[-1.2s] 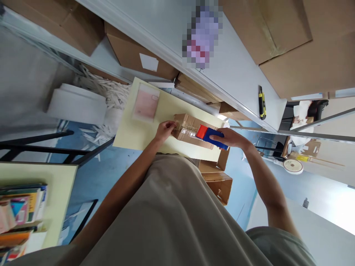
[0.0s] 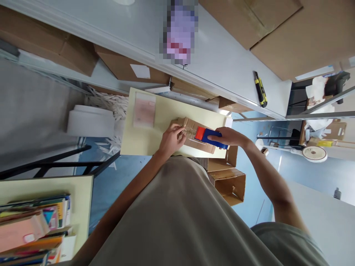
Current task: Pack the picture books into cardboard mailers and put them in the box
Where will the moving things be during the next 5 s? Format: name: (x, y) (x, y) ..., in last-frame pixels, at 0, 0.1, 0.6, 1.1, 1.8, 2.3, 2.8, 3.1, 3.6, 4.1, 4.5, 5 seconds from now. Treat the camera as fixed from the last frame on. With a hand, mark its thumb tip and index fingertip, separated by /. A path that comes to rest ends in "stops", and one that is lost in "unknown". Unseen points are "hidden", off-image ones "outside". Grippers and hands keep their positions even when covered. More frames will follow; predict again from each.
small brown cardboard mailer box: (194, 135) (194, 136) (196, 138) (196, 136) (196, 134) (193, 133) (195, 134) (198, 134) (202, 136) stops
orange and blue tape dispenser: (211, 137) (210, 138) (208, 140) (237, 149) (245, 150) (233, 145) (223, 143) (229, 136) (240, 65) (237, 72) stops
left hand: (184, 133)/(186, 128) (184, 132)/(186, 129) (183, 130)/(182, 127) (179, 125)/(177, 122) (180, 125)/(178, 122) (178, 125)/(176, 121) (180, 126)/(177, 124) (181, 125)/(178, 122) (239, 89)/(244, 78) (186, 119)/(186, 113) (187, 131)/(182, 135) (185, 128)/(181, 135)
right hand: (204, 139)/(215, 141) (204, 139)/(215, 142) (202, 141)/(213, 145) (234, 151)/(237, 155) (244, 153)/(244, 155) (231, 147)/(237, 149) (218, 144)/(221, 144) (230, 139)/(233, 139) (235, 79)/(241, 64) (234, 113)/(237, 102) (215, 139)/(212, 144) (218, 137)/(212, 145)

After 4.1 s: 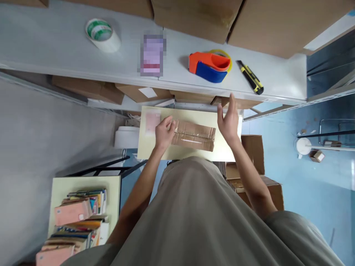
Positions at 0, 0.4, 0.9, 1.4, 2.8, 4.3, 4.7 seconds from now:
small brown cardboard mailer box: (194, 136) (194, 135) (194, 135) (193, 136) (194, 127) stops
left hand: (175, 122)/(176, 117) (182, 133)/(178, 137) (179, 131)/(176, 138) (174, 132)/(172, 140) (176, 126)/(172, 125) (153, 131)/(152, 125) (150, 127)/(150, 125)
right hand: (217, 107)/(223, 96) (208, 138)/(209, 144) (213, 136)/(210, 146) (215, 134)/(211, 136) (221, 128)/(212, 129) (155, 126)/(159, 128) (147, 126)/(150, 128)

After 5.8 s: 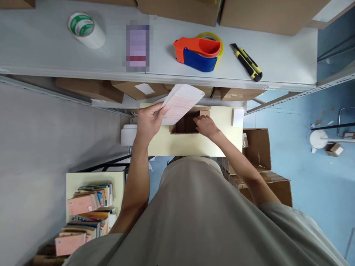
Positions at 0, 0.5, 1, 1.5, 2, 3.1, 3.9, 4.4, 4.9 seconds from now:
small brown cardboard mailer box: (190, 123) (192, 124) (198, 121) (198, 124) (195, 126) (187, 126) (188, 124) (188, 125) (186, 129)
pink book in translucent white sleeve: (180, 104) (192, 111) (203, 124) (203, 122) (190, 121) (186, 126) hidden hidden hidden
left hand: (171, 106)/(169, 110) (183, 112)/(187, 109) (198, 121)/(199, 126) (195, 122)/(200, 123) (179, 122)/(184, 122) (164, 133)/(155, 124) (175, 127)/(171, 118) (173, 127)/(172, 122) (171, 130)/(171, 125)
right hand: (197, 127)/(195, 122) (203, 122)/(199, 123) (215, 127)/(213, 124) (212, 126)/(213, 116) (207, 129)/(211, 119) (205, 130)/(214, 115) (206, 123)/(205, 114) (206, 125)/(204, 123) (205, 130)/(201, 127)

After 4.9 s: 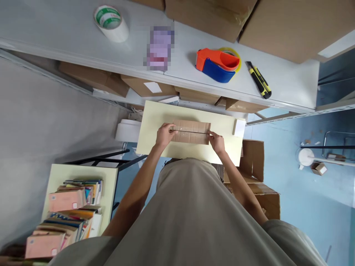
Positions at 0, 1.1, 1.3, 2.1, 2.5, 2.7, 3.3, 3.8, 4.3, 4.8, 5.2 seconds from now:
small brown cardboard mailer box: (190, 132) (182, 129) (182, 129) (182, 129) (182, 129) (182, 129) (182, 129) (185, 130) (179, 130) (187, 132) (194, 133)
orange and blue tape dispenser: (218, 64) (205, 88) (190, 120) (172, 140) (170, 143) (175, 143) (177, 132) (177, 130) (175, 132) (174, 134) (194, 132)
left hand: (176, 131)/(176, 127) (188, 114)/(189, 111) (182, 136)/(180, 134) (156, 131)/(162, 131) (156, 133)/(161, 136) (161, 133)/(164, 138) (167, 126)/(169, 132) (175, 128)/(178, 132) (180, 140)/(173, 126) (184, 137)/(184, 134) (186, 138)/(185, 131)
right hand: (209, 135)/(205, 132) (198, 99)/(204, 94) (183, 129)/(186, 126) (166, 149)/(176, 143) (165, 152)/(174, 146) (168, 147)/(179, 147) (165, 135)/(185, 137) (166, 132)/(183, 134) (163, 134)/(182, 135) (162, 139)/(179, 136) (182, 137)/(201, 136)

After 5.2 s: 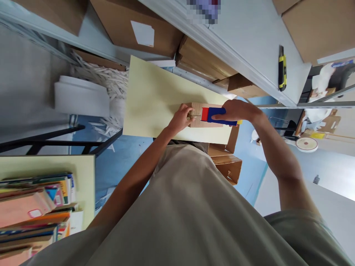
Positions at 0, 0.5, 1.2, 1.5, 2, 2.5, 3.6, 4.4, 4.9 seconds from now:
small brown cardboard mailer box: (204, 115) (210, 117) (207, 116) (206, 116) (205, 116) (204, 116) (178, 110) stops
orange and blue tape dispenser: (217, 116) (221, 116) (234, 118) (250, 119) (230, 119) (227, 114) (203, 124) (199, 137) (199, 136)
left hand: (193, 119)/(194, 112) (195, 120)/(190, 111) (192, 113)/(186, 113) (190, 113)/(187, 113) (190, 113)/(187, 113) (190, 112)/(186, 113) (157, 128)/(151, 120) (192, 146)/(192, 142) (191, 140)/(192, 141)
right hand: (208, 120)/(226, 120) (215, 121)/(221, 120) (231, 122)/(232, 123) (246, 121)/(252, 124) (226, 122)/(230, 120) (225, 114)/(223, 118) (199, 128)/(197, 127) (199, 145)/(197, 135) (200, 144)/(199, 133)

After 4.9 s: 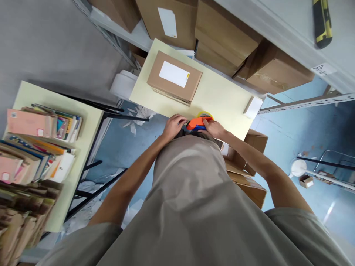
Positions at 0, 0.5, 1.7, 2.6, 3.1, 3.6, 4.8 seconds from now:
small brown cardboard mailer box: (174, 78) (174, 78) (178, 70) (188, 80) (182, 86) (181, 88) (180, 102)
orange and blue tape dispenser: (199, 123) (213, 114) (211, 112) (219, 102) (188, 109) (191, 118) (216, 113)
left hand: (186, 121)/(187, 122) (175, 108)/(175, 105) (184, 90)/(176, 86) (186, 94)/(177, 90) (186, 82)/(172, 68) (195, 94)/(183, 74) (186, 122)/(191, 110)
right hand: (198, 130)/(201, 120) (211, 120)/(217, 112) (204, 119)/(210, 113) (214, 108)/(218, 104) (190, 115)/(187, 111) (192, 124)/(190, 122) (212, 119)/(213, 115)

